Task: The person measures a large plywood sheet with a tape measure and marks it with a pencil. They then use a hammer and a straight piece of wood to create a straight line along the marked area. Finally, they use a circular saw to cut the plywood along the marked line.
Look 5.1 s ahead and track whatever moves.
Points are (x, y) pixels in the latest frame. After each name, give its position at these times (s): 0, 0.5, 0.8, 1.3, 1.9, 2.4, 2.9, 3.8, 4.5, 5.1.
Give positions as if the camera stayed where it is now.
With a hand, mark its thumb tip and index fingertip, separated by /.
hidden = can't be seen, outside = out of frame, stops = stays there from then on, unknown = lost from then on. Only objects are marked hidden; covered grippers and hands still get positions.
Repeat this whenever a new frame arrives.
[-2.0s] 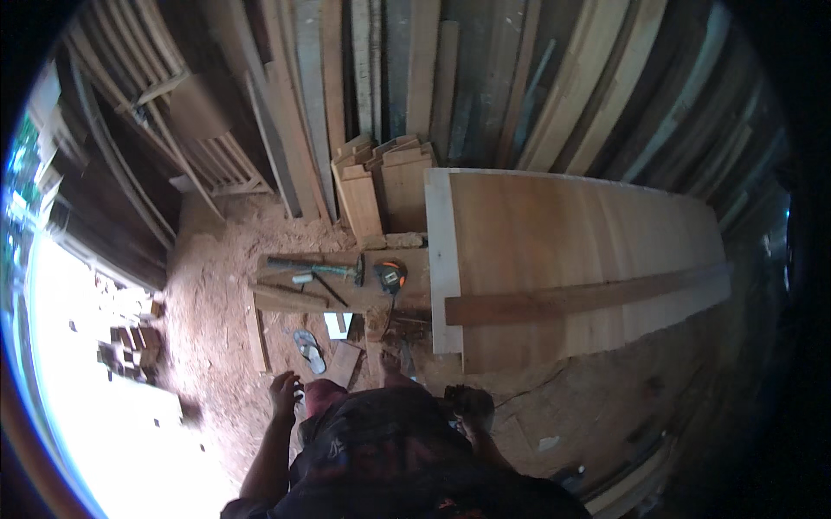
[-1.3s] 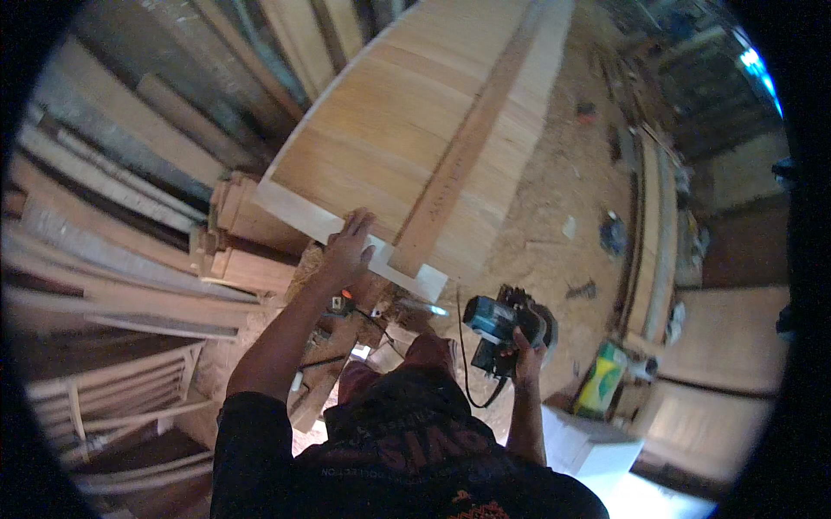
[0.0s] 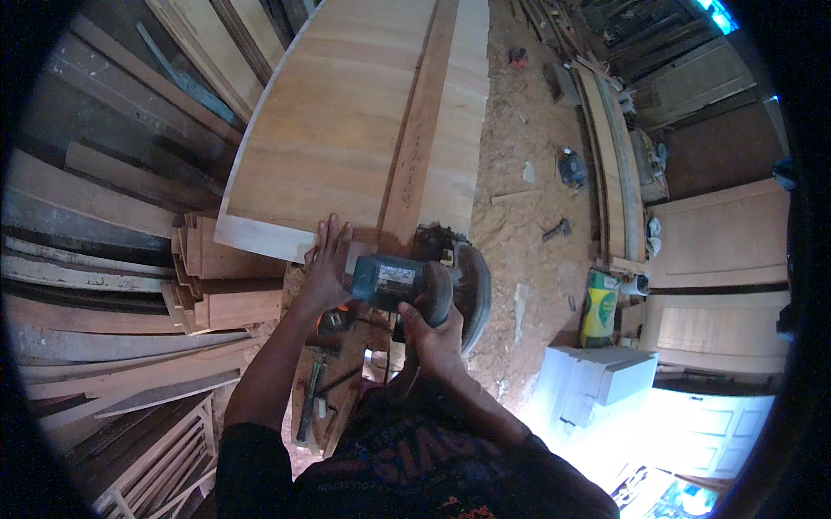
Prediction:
teal and grey circular saw: (426, 284) (425, 279) (427, 274) (431, 258) (436, 239) (437, 225) (428, 212) (425, 191) (428, 172) (433, 154)
left hand: (363, 285)/(348, 223) (358, 290)/(345, 225) (356, 288)/(345, 225) (362, 285)/(344, 225) (361, 286)/(341, 230) (379, 279)/(346, 228) (388, 262)/(374, 230) (365, 248)/(338, 213) (367, 226)/(346, 194) (379, 200)/(352, 173)
right hand: (403, 304)/(415, 300) (403, 297)/(413, 299) (405, 292)/(415, 292) (407, 277)/(417, 275) (413, 252)/(423, 252) (414, 235)/(423, 236) (397, 223)/(409, 214) (388, 199)/(405, 193) (393, 179)/(410, 174) (399, 155)/(413, 156)

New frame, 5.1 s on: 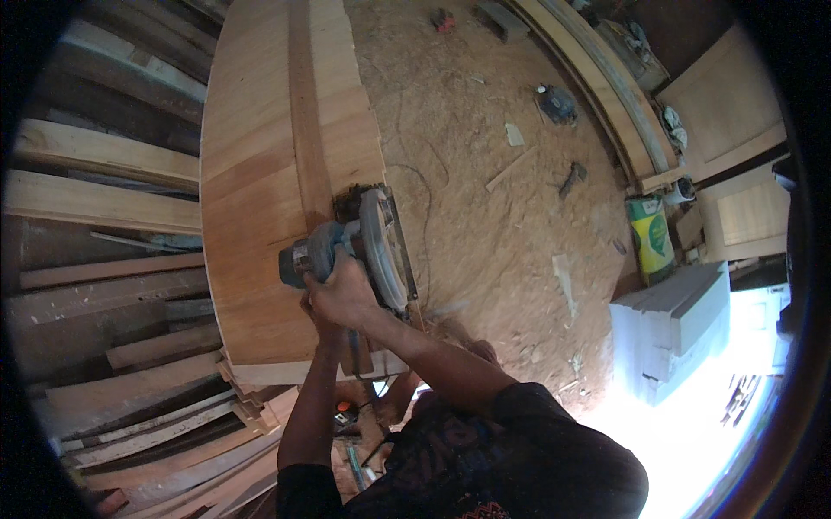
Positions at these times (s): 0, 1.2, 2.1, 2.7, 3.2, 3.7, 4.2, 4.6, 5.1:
teal and grey circular saw: (345, 247) (337, 202) (338, 206) (336, 196) (335, 184) (330, 170) (325, 155) (324, 146) (323, 135)
left hand: (344, 286)/(311, 273) (356, 355)/(354, 343) (341, 280)/(315, 265) (344, 267)/(316, 253) (345, 257)/(319, 244) (342, 248)/(317, 235) (342, 238)/(316, 222) (341, 228)/(312, 216) (345, 213)/(313, 203)
right hand: (309, 276)/(329, 259) (305, 226)/(316, 217) (304, 231)/(322, 214) (299, 223)/(314, 206) (300, 209)/(315, 193) (294, 197)/(311, 183) (294, 181)/(308, 168) (290, 170)/(305, 158) (293, 160)/(305, 151)

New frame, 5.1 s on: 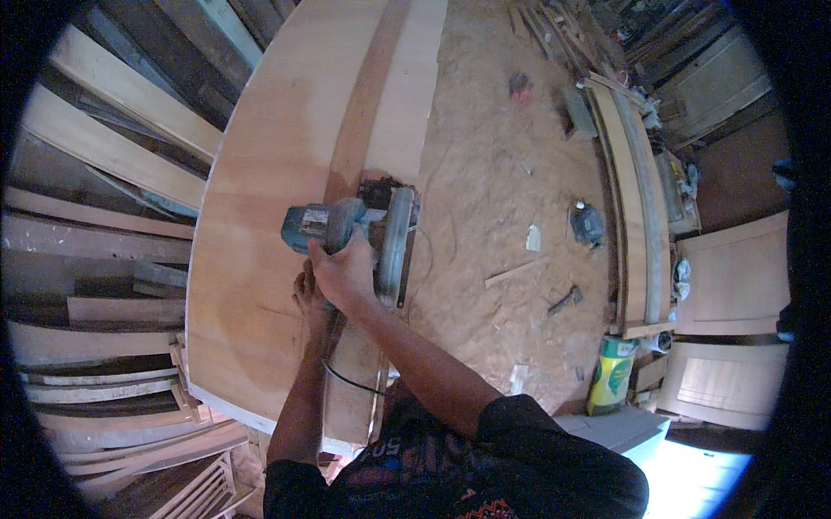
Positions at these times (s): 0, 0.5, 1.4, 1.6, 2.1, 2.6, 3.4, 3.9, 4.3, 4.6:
teal and grey circular saw: (357, 224) (362, 203) (368, 167) (370, 161) (376, 138) (380, 116) (384, 91) (384, 86) (385, 81) (388, 75)
left hand: (346, 286)/(318, 259) (344, 266)/(321, 243) (346, 236)/(325, 213) (349, 232)/(326, 210) (353, 216)/(333, 191) (360, 196)/(337, 171) (365, 169)/(341, 149) (361, 170)/(340, 148) (367, 159)/(345, 133) (373, 153)/(350, 123)
right hand: (314, 242)/(331, 231) (320, 216)/(340, 199) (330, 178)/(346, 161) (331, 171)/(347, 158) (340, 144)/(354, 136) (342, 122)/(361, 115) (350, 95)/(363, 91) (350, 91)/(364, 88) (354, 87)/(367, 82) (357, 80)/(370, 76)

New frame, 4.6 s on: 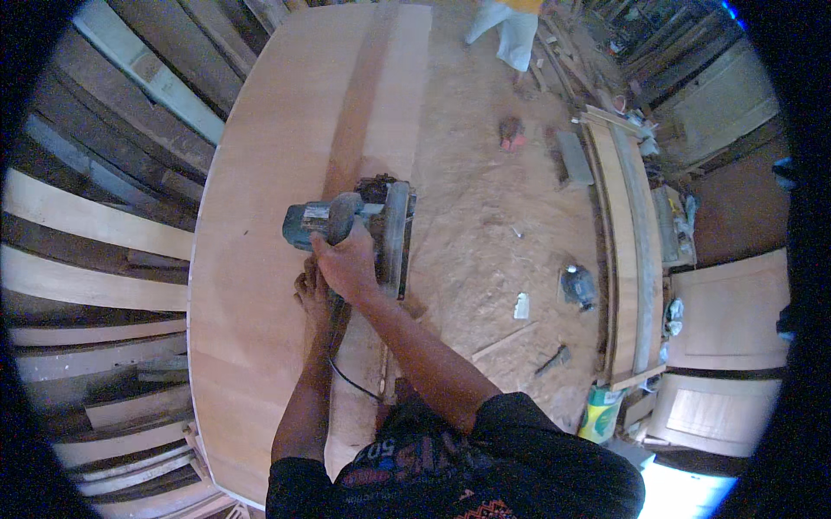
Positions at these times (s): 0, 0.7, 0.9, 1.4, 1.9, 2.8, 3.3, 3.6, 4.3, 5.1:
teal and grey circular saw: (355, 221) (358, 203) (359, 196) (362, 182) (364, 168) (367, 148) (368, 135) (371, 128) (373, 116) (378, 103)
left hand: (349, 288)/(320, 257) (352, 273)/(323, 243) (352, 264)/(322, 239) (354, 253)/(322, 227) (353, 242)/(325, 214) (355, 228)/(326, 201) (338, 227)/(321, 204) (339, 220)/(319, 197) (356, 199)/(330, 176) (362, 183)/(341, 157)
right hand: (317, 235)/(332, 221) (323, 217)/(337, 205) (322, 209)/(336, 196) (324, 194)/(338, 183) (328, 179)/(342, 167) (334, 155)/(347, 145) (331, 143)/(346, 134) (333, 136)/(349, 128) (340, 124)/(355, 116) (348, 111)/(357, 102)

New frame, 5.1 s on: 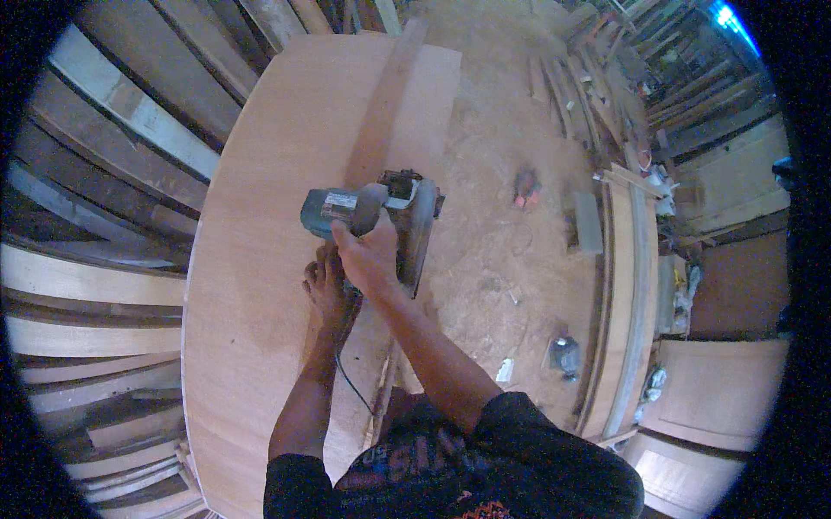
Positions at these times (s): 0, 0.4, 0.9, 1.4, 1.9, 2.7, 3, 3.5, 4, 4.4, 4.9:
teal and grey circular saw: (377, 214) (378, 203) (381, 191) (385, 176) (385, 167) (390, 147) (391, 143) (394, 135) (396, 126) (398, 118) (402, 104)
left hand: (354, 277)/(333, 246) (355, 265)/(333, 237) (349, 254)/(335, 231) (363, 246)/(337, 216) (356, 238)/(328, 209) (360, 221)/(333, 195) (361, 218)/(338, 189) (365, 211)/(341, 182) (366, 203)/(343, 172) (371, 195)/(347, 163) (371, 186)/(348, 154)
right hand: (338, 223)/(351, 208) (340, 213)/(353, 198) (343, 198)/(356, 185) (348, 181)/(361, 168) (343, 171)/(360, 159) (351, 150)/(367, 143) (352, 145)/(369, 138) (355, 136)/(371, 128) (358, 128)/(372, 120) (362, 118)/(375, 113) (366, 102)/(380, 99)

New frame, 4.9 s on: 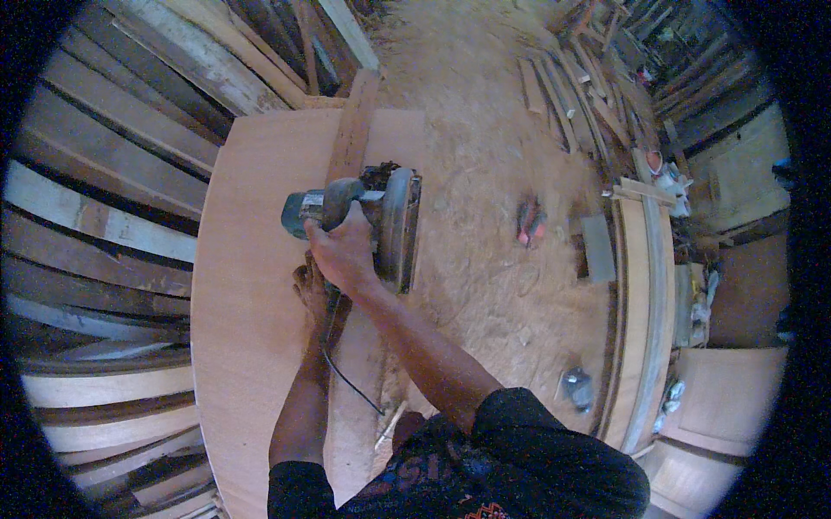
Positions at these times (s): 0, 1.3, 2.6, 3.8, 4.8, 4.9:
teal and grey circular saw: (355, 211) (358, 189) (366, 151) (369, 126) (371, 111) (372, 109)
left hand: (347, 281)/(316, 251) (351, 258)/(324, 229) (355, 218)/(330, 193) (360, 199)/(333, 172) (360, 179)/(338, 157) (361, 176)/(338, 155)
right hand: (311, 221)/(329, 208) (317, 196)/(335, 184) (327, 154)/(341, 146) (331, 128)/(347, 122) (334, 113)/(347, 106) (334, 109)/(348, 103)

